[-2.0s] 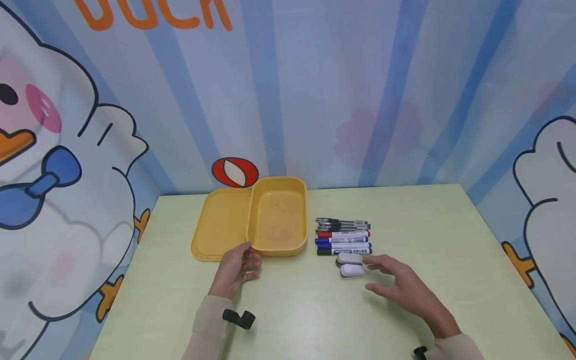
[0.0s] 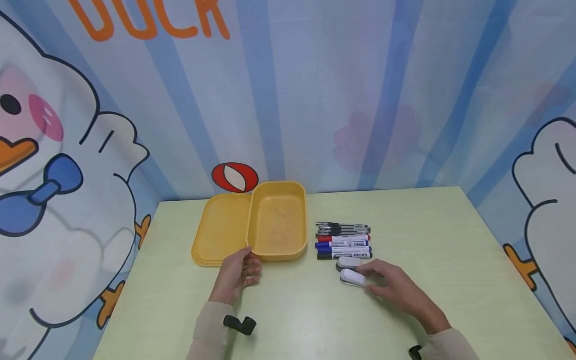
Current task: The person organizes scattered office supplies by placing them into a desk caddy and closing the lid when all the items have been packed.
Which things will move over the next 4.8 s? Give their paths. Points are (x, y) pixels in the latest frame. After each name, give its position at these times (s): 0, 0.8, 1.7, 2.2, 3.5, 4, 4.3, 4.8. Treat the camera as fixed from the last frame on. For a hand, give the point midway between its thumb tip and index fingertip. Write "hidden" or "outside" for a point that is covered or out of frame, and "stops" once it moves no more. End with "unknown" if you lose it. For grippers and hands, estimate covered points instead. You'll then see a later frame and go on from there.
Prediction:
pale lavender mini stapler: (353, 278) (353, 278) (354, 280) (354, 280) (353, 279) (351, 276) (348, 273) (344, 265)
right hand: (355, 271) (354, 272) (353, 272) (354, 272) (353, 272) (350, 268) (348, 266) (343, 259)

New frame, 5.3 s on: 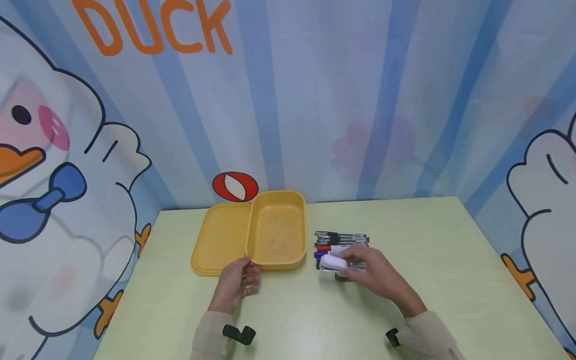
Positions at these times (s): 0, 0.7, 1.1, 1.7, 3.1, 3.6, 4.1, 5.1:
pale lavender mini stapler: (334, 263) (322, 252) (317, 246) (308, 240) (286, 225) (278, 220) (273, 216) (269, 213)
right hand: (333, 258) (322, 248) (317, 242) (309, 236) (288, 222) (281, 218) (276, 215) (272, 212)

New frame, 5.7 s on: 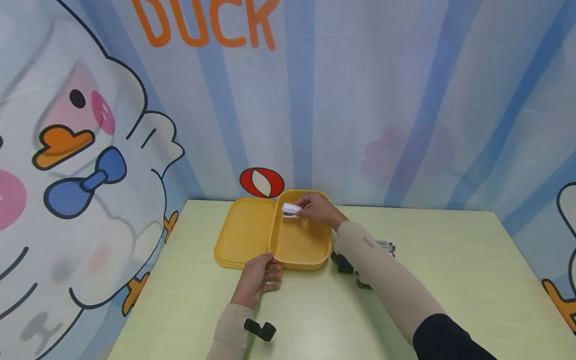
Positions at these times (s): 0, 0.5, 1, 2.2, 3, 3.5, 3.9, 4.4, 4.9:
right hand: (295, 209) (294, 207) (296, 204) (293, 204) (295, 207) (296, 208) (298, 208) (299, 206) (308, 200)

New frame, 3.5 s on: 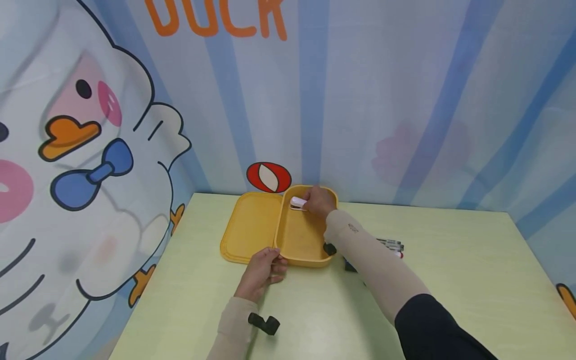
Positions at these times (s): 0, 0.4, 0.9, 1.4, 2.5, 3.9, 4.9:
right hand: (303, 205) (305, 205) (306, 202) (315, 197) (362, 232) (379, 265) (383, 273)

